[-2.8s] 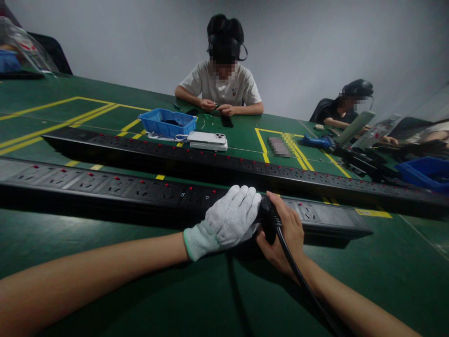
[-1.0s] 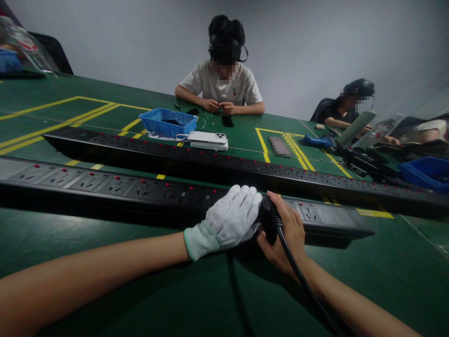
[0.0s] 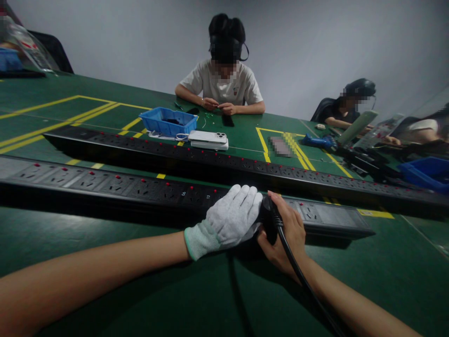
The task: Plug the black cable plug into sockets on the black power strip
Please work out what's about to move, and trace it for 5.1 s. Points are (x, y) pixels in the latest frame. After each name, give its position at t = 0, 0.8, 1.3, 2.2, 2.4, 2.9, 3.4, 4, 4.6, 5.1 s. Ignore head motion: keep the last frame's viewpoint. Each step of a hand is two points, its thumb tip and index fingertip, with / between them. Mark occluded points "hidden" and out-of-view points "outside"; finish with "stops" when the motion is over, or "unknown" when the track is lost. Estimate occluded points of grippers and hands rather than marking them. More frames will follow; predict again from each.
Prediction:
black cable plug: (269, 212) (269, 212) (269, 211) (269, 212) (269, 212) (269, 212) (269, 211) (281, 204) (248, 199) (246, 205)
left hand: (258, 222)/(262, 197) (258, 221)/(262, 197) (258, 222)/(262, 197) (258, 223)/(263, 197) (259, 223)/(262, 197) (258, 223)/(262, 197) (259, 222)/(261, 197) (263, 227)/(234, 199) (250, 229)/(238, 195) (244, 220)/(238, 194)
right hand: (265, 227)/(271, 196) (265, 226)/(271, 195) (265, 227)/(271, 195) (266, 227)/(271, 195) (265, 227)/(271, 195) (265, 227)/(271, 194) (267, 218)/(270, 194) (280, 202)/(284, 186) (248, 194)/(250, 182) (241, 206)/(241, 192)

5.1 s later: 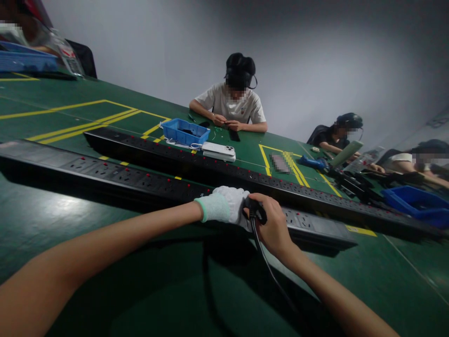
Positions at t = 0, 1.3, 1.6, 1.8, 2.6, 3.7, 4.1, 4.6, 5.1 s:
black cable plug: (255, 209) (283, 221) stops
long black power strip: (203, 201) (226, 211) stops
left hand: (251, 223)/(245, 201) (282, 234)/(269, 212) (275, 229)/(273, 204) (270, 226)/(273, 206) (269, 221)/(274, 205) stops
right hand: (251, 209)/(251, 198) (280, 224)/(283, 209) (279, 227)/(284, 210) (277, 230)/(283, 210) (274, 233)/(283, 210) stops

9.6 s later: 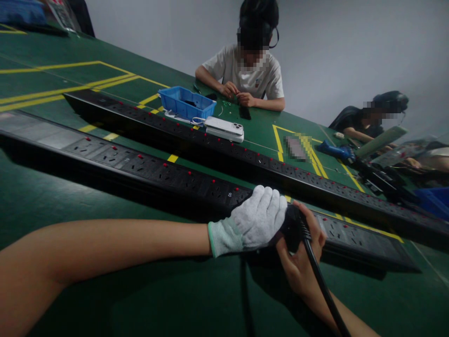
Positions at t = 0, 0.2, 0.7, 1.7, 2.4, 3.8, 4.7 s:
black cable plug: (295, 223) (295, 223) (295, 223) (360, 197) (268, 206) (268, 212) (268, 211)
long black power strip: (228, 202) (228, 202) (228, 201) (210, 198) (210, 198) (217, 197) (217, 197)
left hand: (277, 219)/(286, 199) (278, 221)/(285, 199) (278, 221)/(284, 197) (262, 231)/(262, 193) (262, 230)/(257, 196) (256, 226)/(264, 196) (254, 226)/(262, 197)
right hand: (280, 232)/(297, 205) (281, 232)/(297, 205) (282, 230)/(297, 206) (348, 202)/(356, 186) (264, 207)/(269, 194) (263, 224)/(276, 196) (263, 224)/(275, 197)

